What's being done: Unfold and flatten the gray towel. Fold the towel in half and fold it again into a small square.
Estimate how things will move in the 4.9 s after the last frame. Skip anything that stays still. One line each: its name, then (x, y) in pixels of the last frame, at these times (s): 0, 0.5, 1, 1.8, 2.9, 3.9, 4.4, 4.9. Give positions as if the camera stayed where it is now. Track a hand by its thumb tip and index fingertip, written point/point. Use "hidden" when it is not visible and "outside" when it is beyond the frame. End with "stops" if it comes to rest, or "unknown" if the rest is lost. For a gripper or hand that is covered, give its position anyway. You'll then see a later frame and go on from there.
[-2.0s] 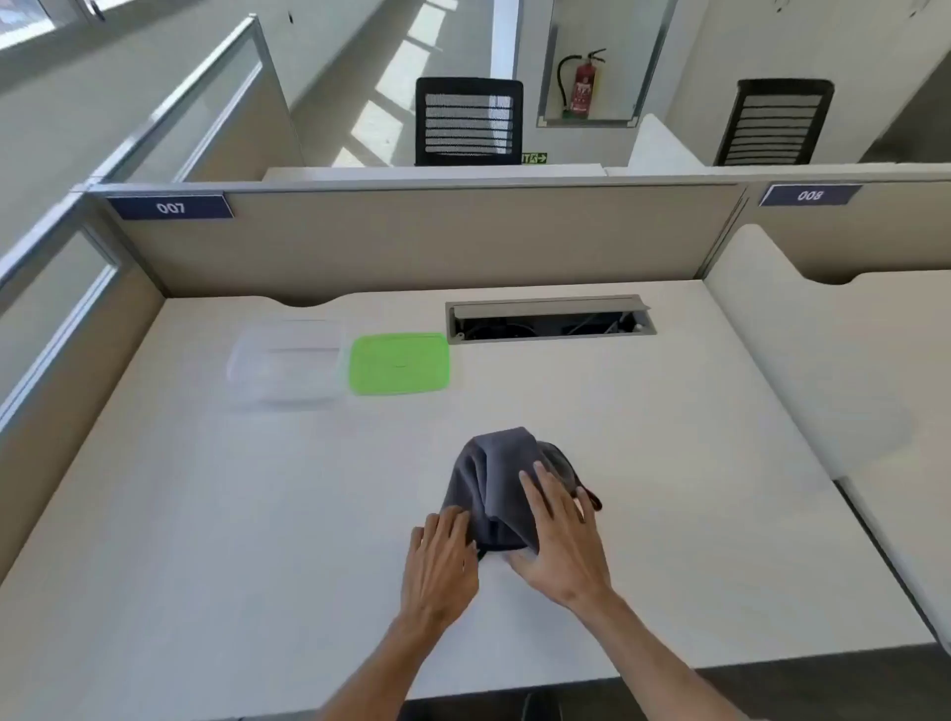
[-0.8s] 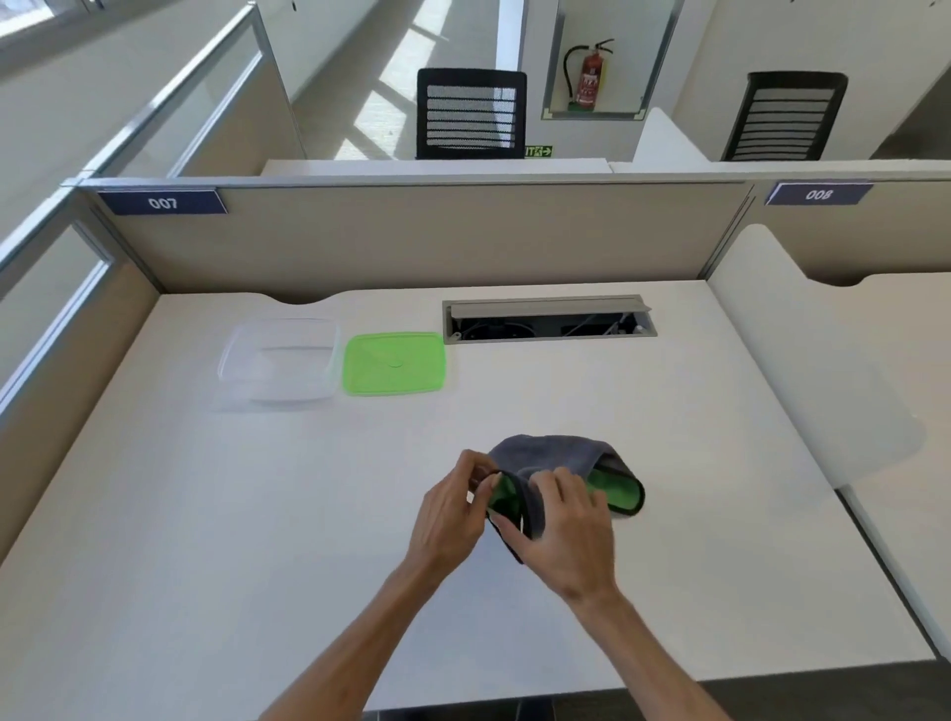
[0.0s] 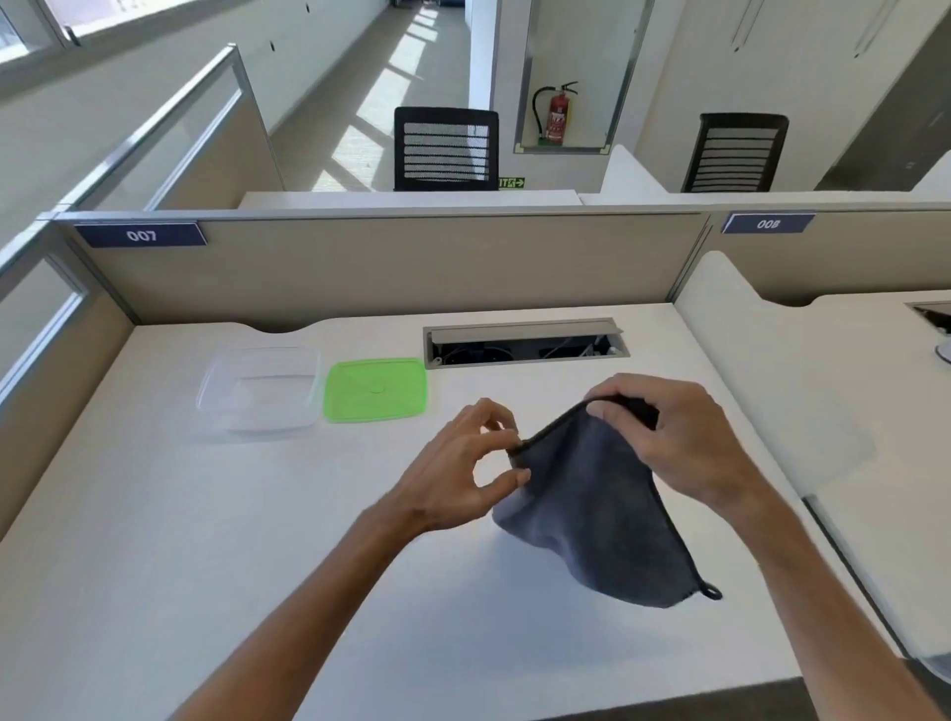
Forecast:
gray and green towel: (597, 502) (583, 450) (562, 449) (530, 428) (506, 514) (509, 489) (501, 467) (502, 462)
left hand: (524, 470)/(518, 466) (459, 442)/(453, 443) (385, 393)/(389, 392) (426, 346)/(419, 360) (413, 613)/(416, 610) (417, 477)/(414, 477) (413, 426)/(414, 428) (414, 420)/(414, 422)
right hand: (595, 407)/(589, 404) (673, 349)/(667, 344) (710, 379)/(698, 375) (650, 346)/(644, 345) (613, 617)/(603, 609) (606, 488)/(602, 489) (577, 426)/(572, 422) (572, 416)/(564, 413)

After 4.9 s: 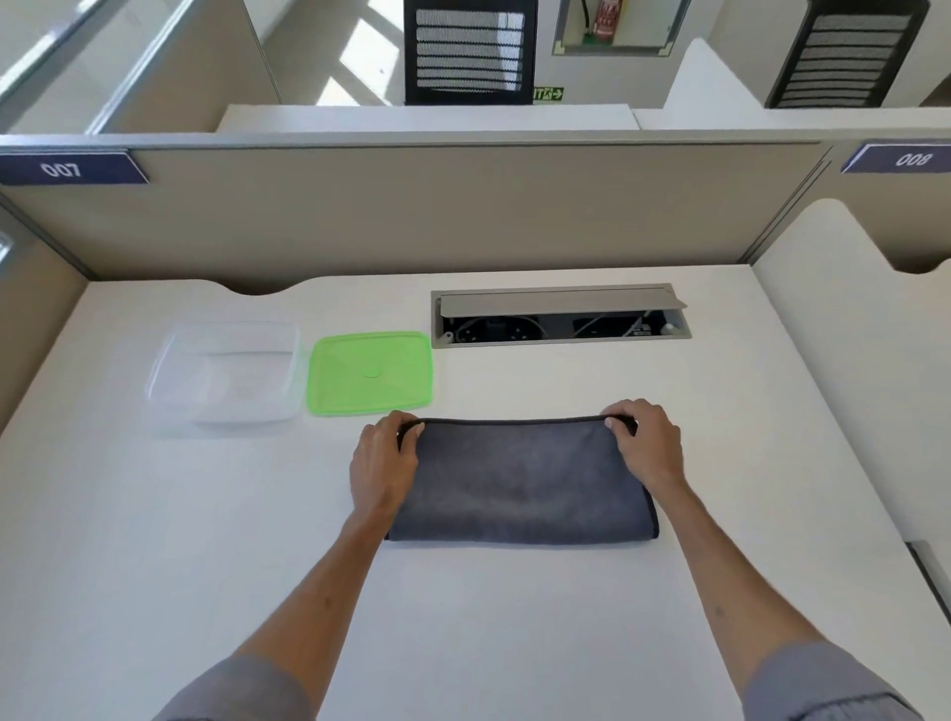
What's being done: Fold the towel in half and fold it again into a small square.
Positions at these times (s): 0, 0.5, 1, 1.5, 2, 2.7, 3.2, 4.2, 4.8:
gray and green towel: (522, 480) (515, 480) (519, 484) (517, 487) (480, 494) (449, 484) (454, 481) (452, 484) (463, 503)
left hand: (413, 424)/(413, 424) (476, 478)/(470, 435) (468, 493)/(457, 448) (507, 550)/(517, 506) (469, 469)/(497, 472) (397, 485)/(397, 449) (396, 492)/(396, 459) (431, 494)/(419, 447) (444, 522)/(416, 475)
right hand: (613, 423)/(603, 419) (538, 478)/(551, 436) (600, 490)/(630, 454) (630, 518)/(642, 544) (525, 508)/(541, 496) (466, 527)/(465, 479) (490, 549)/(506, 514) (474, 488)/(492, 446) (504, 528)/(519, 529)

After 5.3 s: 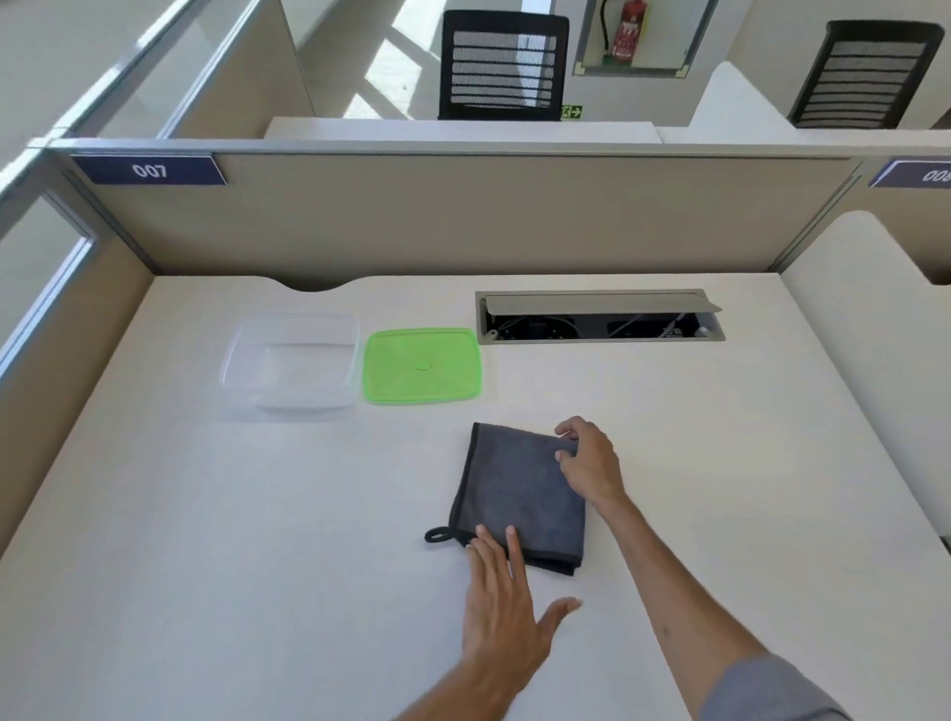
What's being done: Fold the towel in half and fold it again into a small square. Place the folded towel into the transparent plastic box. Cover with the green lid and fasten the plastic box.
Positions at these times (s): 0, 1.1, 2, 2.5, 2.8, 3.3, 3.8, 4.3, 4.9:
gray and green towel: (520, 495) (522, 492) (285, 319) (287, 329) (296, 342) (291, 346) (290, 359) (301, 365) (283, 360)
left hand: (572, 597)/(506, 528) (481, 475)/(470, 471) (225, 316)/(237, 301) (237, 326)/(245, 321) (252, 353)/(244, 342) (239, 307)/(232, 276) (254, 347)/(276, 318) (271, 365)/(287, 328) (355, 384)/(360, 341)
right hand: (566, 459)/(560, 438) (576, 487)/(573, 491) (349, 312)/(350, 305) (337, 322)/(342, 318) (349, 341)/(351, 333) (338, 315)/(344, 282) (346, 339)/(331, 330) (362, 376)/(348, 350) (432, 421)/(427, 405)

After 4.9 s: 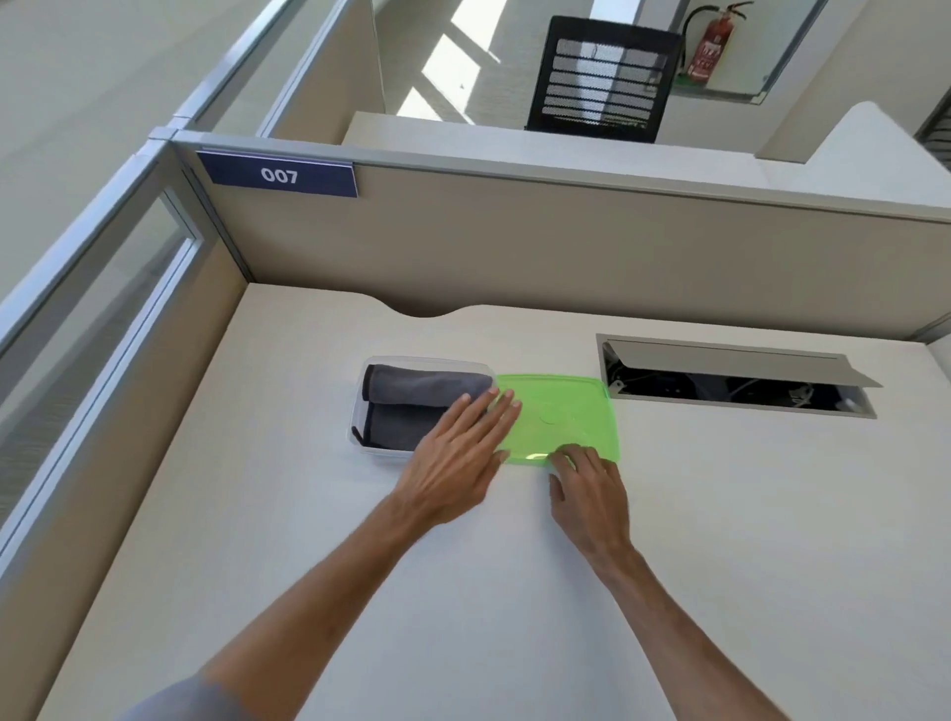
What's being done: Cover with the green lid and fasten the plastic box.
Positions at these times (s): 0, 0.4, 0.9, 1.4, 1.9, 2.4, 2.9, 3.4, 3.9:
green plastic lid: (554, 418) (583, 455) (595, 492) (440, 424) (428, 404) stops
left hand: (501, 446)/(510, 397) (520, 503)/(537, 449) (536, 468)/(539, 462) (378, 374)/(373, 370) (381, 369)/(369, 353) (373, 372)/(365, 365) (360, 367)/(360, 372) (363, 356)/(366, 367) (344, 361)/(345, 382)
right hand: (564, 486)/(558, 467) (594, 490)/(590, 492) (652, 482)/(649, 458) (516, 416)/(517, 410) (495, 396)/(498, 387) (494, 394)/(499, 389) (498, 391)/(500, 400) (494, 376)/(496, 387) (511, 397)/(511, 411)

